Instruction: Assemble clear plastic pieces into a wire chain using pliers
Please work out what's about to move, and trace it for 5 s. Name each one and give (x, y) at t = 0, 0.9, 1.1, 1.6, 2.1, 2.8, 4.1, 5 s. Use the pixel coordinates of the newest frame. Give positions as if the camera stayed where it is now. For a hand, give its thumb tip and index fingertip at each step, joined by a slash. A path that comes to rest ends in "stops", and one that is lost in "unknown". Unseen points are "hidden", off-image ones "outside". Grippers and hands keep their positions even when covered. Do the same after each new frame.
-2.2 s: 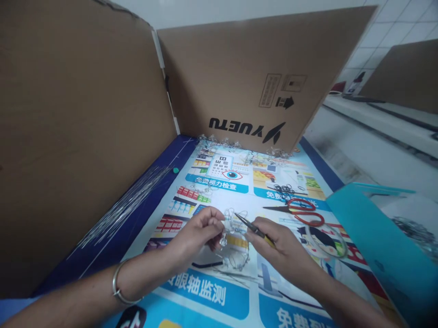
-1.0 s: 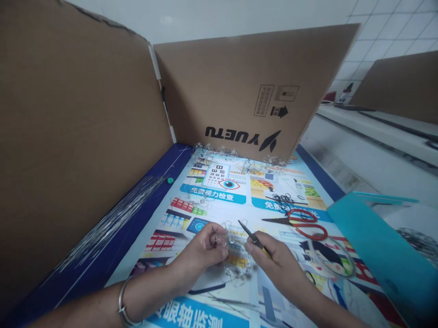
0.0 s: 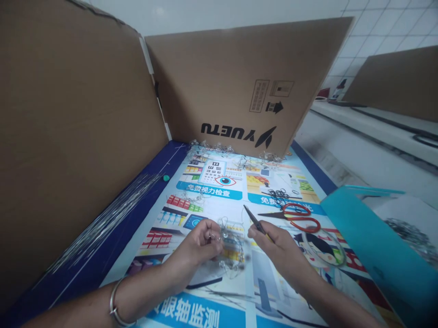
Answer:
yellow-handled needle-nose pliers: (259, 225) (256, 240) (254, 243) (252, 244) (248, 246) (250, 244) (247, 247) (250, 246)
wire chain with clear plastic pieces: (231, 246) (231, 246) (230, 249) (232, 252) (232, 256) stops
left hand: (226, 243)/(219, 233) (223, 244)/(218, 234) (224, 246)/(219, 235) (229, 255)/(225, 241) (230, 262)/(225, 245) (229, 262)/(225, 244) (232, 265)/(228, 244) (231, 264)/(225, 247)
right hand: (251, 230)/(254, 242) (249, 243)/(253, 256) (249, 246)/(252, 254) (253, 248)/(249, 247) (253, 248)/(243, 241) (256, 247)/(247, 240) (253, 249)/(242, 244) (257, 247)/(247, 242)

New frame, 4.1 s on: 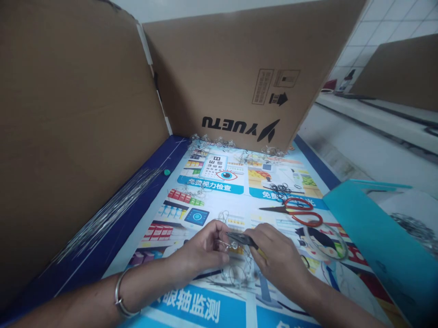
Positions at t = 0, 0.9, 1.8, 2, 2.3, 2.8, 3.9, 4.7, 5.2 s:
yellow-handled needle-nose pliers: (248, 241) (252, 239) (258, 240) (258, 240) (259, 239) (258, 240) stops
left hand: (233, 258)/(229, 237) (232, 257)/(227, 240) (227, 252)/(224, 237) (226, 251)/(222, 236) (225, 247)/(222, 234) (222, 250)/(219, 235) (222, 249)/(215, 242) (222, 249)/(221, 243) (218, 244)/(219, 237)
right hand: (254, 242)/(244, 237) (258, 241)/(248, 236) (265, 243)/(255, 237) (264, 243)/(255, 237) (265, 243)/(256, 237) (265, 243)/(256, 237) (260, 245)/(252, 241) stops

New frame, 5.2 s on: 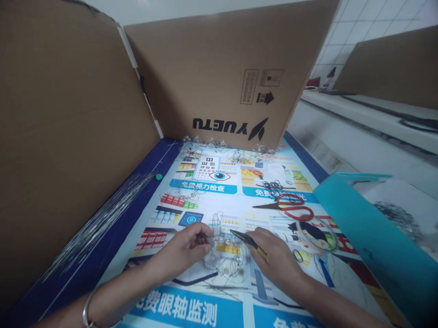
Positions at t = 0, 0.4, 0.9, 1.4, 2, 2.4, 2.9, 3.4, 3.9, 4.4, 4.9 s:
yellow-handled needle-nose pliers: (250, 241) (249, 239) (249, 239) (249, 239) (249, 235) (249, 232) (245, 232) (244, 233) stops
left hand: (211, 247)/(213, 239) (213, 244)/(210, 240) (212, 244)/(221, 234) (227, 251)/(233, 243) (226, 245)/(227, 249) (231, 245)/(228, 248) (231, 244)/(227, 245) (231, 246)/(227, 243) (230, 245)/(224, 244) (230, 247)/(223, 242) (231, 243)/(227, 243)
right hand: (253, 243)/(245, 239) (253, 244)/(245, 238) (252, 242)/(245, 239) (251, 242)/(245, 238) (254, 237)/(247, 236) (254, 234)/(247, 235) (249, 234)/(243, 233) (251, 234)/(245, 236) (250, 237)/(242, 237) (247, 238)/(239, 237) (243, 240)/(235, 237)

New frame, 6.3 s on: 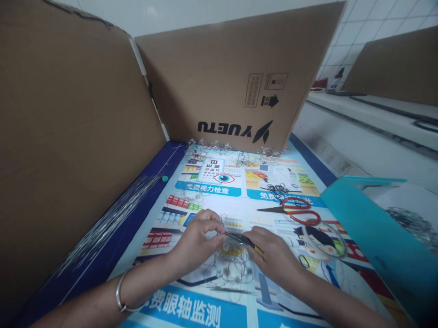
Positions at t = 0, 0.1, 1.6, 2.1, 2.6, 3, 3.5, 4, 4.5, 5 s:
yellow-handled needle-nose pliers: (247, 241) (247, 240) (251, 247) (252, 248) (252, 250) (252, 250) (252, 250) (253, 252) (255, 252) (270, 245)
wire chain with clear plastic pieces: (232, 253) (232, 253) (233, 258) (234, 259) (234, 259) (234, 260) (234, 260) (236, 262) (233, 258) (229, 255)
left hand: (224, 236)/(226, 240) (223, 235)/(226, 239) (221, 242)/(229, 248) (219, 244)/(231, 248) (220, 246)/(232, 250) (221, 245)/(232, 251) (220, 247)/(232, 252) (225, 250)/(234, 252) (221, 239)/(231, 247) (220, 237)/(226, 246)
right hand: (247, 245)/(240, 242) (249, 244)/(242, 242) (267, 247)/(258, 245) (265, 247)/(259, 248) (264, 251)/(258, 250) (263, 251)/(259, 250) (264, 252)/(259, 252) (264, 252)/(262, 255) (267, 252)/(264, 253) (273, 249)/(272, 248)

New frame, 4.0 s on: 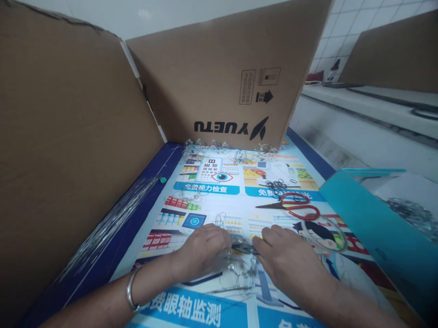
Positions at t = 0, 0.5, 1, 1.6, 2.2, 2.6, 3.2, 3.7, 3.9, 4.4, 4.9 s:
yellow-handled needle-nose pliers: (251, 250) (253, 249) (268, 242) (252, 245) (250, 248) stops
wire chain with clear plastic pieces: (235, 261) (231, 256) (227, 254) (230, 258) stops
left hand: (223, 249)/(232, 250) (218, 238)/(228, 246) (217, 236)/(224, 245) (224, 239)/(228, 246) (224, 244)/(227, 250) (223, 242)/(227, 248) (223, 242)/(227, 246) (222, 241)/(227, 246) (222, 241)/(227, 246) (221, 242)/(223, 247) (221, 241)/(223, 248)
right hand: (262, 249)/(260, 252) (265, 249)/(262, 250) (271, 246)/(270, 245) (261, 247)/(259, 248) (262, 248)/(259, 251) (262, 249)/(258, 250) (257, 252)/(255, 249) (260, 252)/(256, 250) (261, 250)/(257, 250) (256, 250)/(255, 247) (257, 250)/(255, 249)

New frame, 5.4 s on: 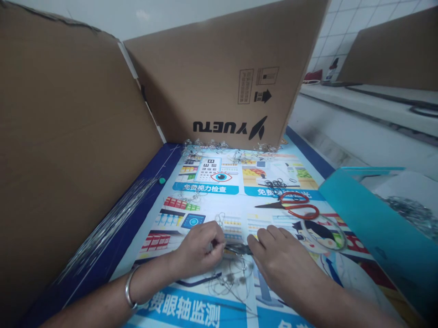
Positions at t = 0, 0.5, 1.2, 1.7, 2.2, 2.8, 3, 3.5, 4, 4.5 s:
left hand: (219, 243)/(220, 248) (218, 243)/(220, 247) (215, 239)/(217, 246) (215, 237)/(213, 246) (215, 242)/(219, 246) (216, 254)/(221, 260) (218, 249)/(222, 255) stops
right hand: (260, 251)/(255, 247) (262, 253)/(252, 242) (258, 252)/(253, 248) (258, 251)/(252, 247) (259, 253)/(252, 249) (256, 249)/(253, 254) (255, 249)/(252, 251) (250, 257)/(245, 252) (251, 259)/(246, 254) (253, 259)/(247, 255)

